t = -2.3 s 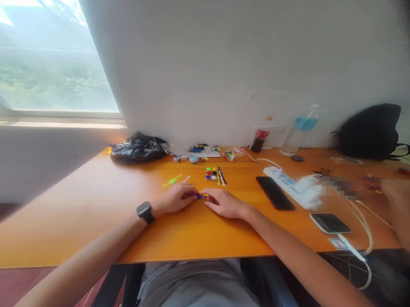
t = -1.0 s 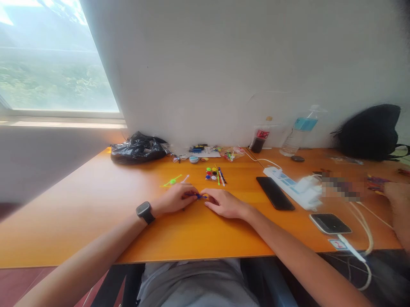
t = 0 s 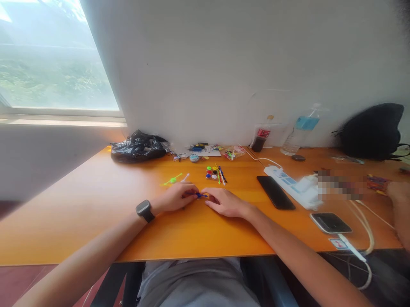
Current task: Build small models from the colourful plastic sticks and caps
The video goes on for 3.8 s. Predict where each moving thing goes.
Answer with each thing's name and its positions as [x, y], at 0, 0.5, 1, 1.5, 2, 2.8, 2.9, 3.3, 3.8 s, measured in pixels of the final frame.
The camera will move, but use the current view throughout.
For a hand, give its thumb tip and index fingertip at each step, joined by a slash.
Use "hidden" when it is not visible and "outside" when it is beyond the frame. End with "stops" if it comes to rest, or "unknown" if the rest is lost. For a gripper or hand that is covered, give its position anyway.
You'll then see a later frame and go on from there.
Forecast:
left hand: [198, 196]/[201, 196] [197, 196]/[201, 196] [198, 196]/[200, 197] [198, 195]/[201, 196] [198, 194]/[196, 200] [185, 174]/[184, 175] [187, 176]/[185, 175] [202, 202]/[204, 183] [188, 177]/[189, 173]
right hand: [207, 203]/[199, 195] [206, 200]/[201, 198] [207, 197]/[205, 199] [208, 190]/[211, 197] [207, 191]/[214, 197] [211, 179]/[217, 197] [209, 182]/[214, 195] [201, 203]/[198, 203] [205, 194]/[206, 198]

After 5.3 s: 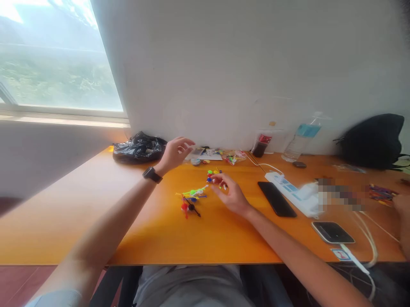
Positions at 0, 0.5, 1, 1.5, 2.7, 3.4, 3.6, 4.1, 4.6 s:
small clear plastic bag: [193, 154] [210, 159] [200, 166] [202, 162] [205, 159] [214, 159] [213, 161] [211, 163] hidden
left hand: [192, 149]/[193, 149] [204, 144]/[209, 141] [195, 162]/[203, 154] [188, 161]/[199, 139] [192, 169]/[194, 167] [209, 160]/[209, 161] [216, 165]/[220, 152] [203, 155]/[222, 158] [208, 168]/[226, 169]
right hand: [212, 187]/[211, 180] [206, 152]/[211, 148] [205, 168]/[203, 161] [216, 157]/[216, 154] [214, 158]/[214, 149] [222, 155]/[218, 158] [218, 152]/[213, 154] [218, 155]/[215, 154] [222, 186]/[202, 168]

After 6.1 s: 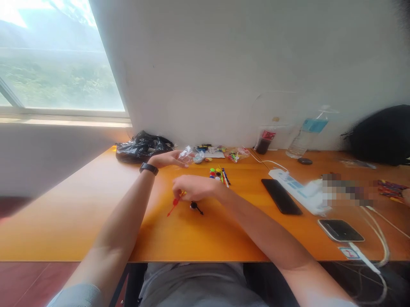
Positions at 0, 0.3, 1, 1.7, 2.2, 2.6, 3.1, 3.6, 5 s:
red stick with red cap: [176, 202] [182, 157] [195, 155] [189, 150] [179, 146] [182, 154] [186, 158] [186, 158] [192, 153]
yellow stick with yellow cap: [189, 193] [189, 193] [189, 193] [189, 193] hidden hidden hidden [201, 147] [213, 144]
small clear plastic bag: [186, 155] [185, 154] [196, 150] [192, 143] [180, 139] [183, 145] [187, 148] [193, 151] [199, 154]
left hand: [188, 168]/[196, 158] [185, 169]/[193, 160] [198, 162]/[204, 154] [189, 151]/[197, 148] [182, 135]/[181, 138] [191, 145]/[189, 148] [195, 150]/[191, 158] [198, 154]/[196, 157] [201, 163]/[206, 153]
right hand: [181, 201]/[181, 202] [190, 160]/[190, 162] [206, 153]/[202, 144] [213, 132]/[212, 117] [184, 195]/[186, 193] [182, 199]/[184, 196] [177, 179]/[185, 184] [204, 139]/[203, 145] [216, 131]/[212, 129]

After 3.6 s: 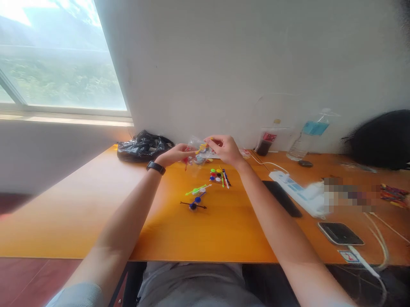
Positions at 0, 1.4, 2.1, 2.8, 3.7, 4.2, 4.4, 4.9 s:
red stick with red cap: [188, 159] [194, 153] [196, 150] [191, 152] [205, 150] [205, 157] [206, 158] [198, 164]
yellow stick with yellow cap: [202, 148] [215, 144] [218, 141] [209, 146] [216, 160] [219, 167] [219, 165] [213, 168]
small clear plastic bag: [195, 152] [200, 155] [202, 153] [199, 151] [212, 149] [213, 152] [212, 152] [205, 159]
left hand: [200, 155]/[198, 158] [202, 163]/[208, 153] [205, 159]/[210, 146] [205, 146]/[207, 142] [205, 162]/[199, 163] [197, 159]/[195, 160] [197, 162]/[194, 162] [202, 172]/[210, 164]
right hand: [206, 140]/[204, 145] [218, 132]/[214, 130] [225, 124]/[222, 125] [209, 147]/[209, 134] [218, 134]/[219, 141] [218, 139]/[217, 145] [219, 137]/[218, 144] [202, 146]/[205, 152]

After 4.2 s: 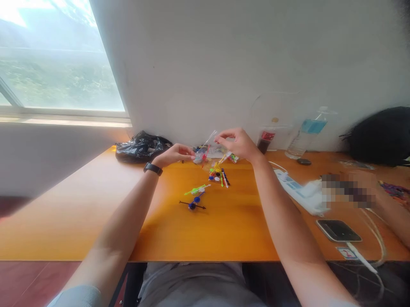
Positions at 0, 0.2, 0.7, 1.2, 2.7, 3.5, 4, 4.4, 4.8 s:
red stick with red cap: [203, 157] [204, 157] [197, 163] [185, 156] [188, 164] [189, 166] [189, 164] hidden hidden
yellow stick with yellow cap: [217, 166] [217, 164] [211, 167] [191, 150] [193, 166] [195, 168] [196, 166] hidden hidden
green stick with green cap: [194, 191] [194, 191] [194, 191] [194, 191] [205, 144] [201, 157] [200, 169] stops
small clear plastic bag: [211, 152] [211, 151] [203, 159] [185, 143] [192, 159] [193, 160] [194, 161] [195, 160] [189, 155]
left hand: [196, 159]/[194, 159] [195, 161]/[193, 161] [200, 172]/[208, 164] [186, 148]/[192, 150] [199, 172]/[200, 167] [200, 175]/[201, 170] [200, 172]/[202, 166] [200, 174]/[204, 167] [199, 167]/[196, 168]
right hand: [216, 138]/[215, 144] [217, 137]/[216, 143] [200, 146]/[203, 151] [206, 135]/[207, 144] [212, 147]/[211, 150] [207, 147]/[202, 146] [205, 156]/[204, 158] [202, 154]/[200, 157] [194, 179]/[199, 173]

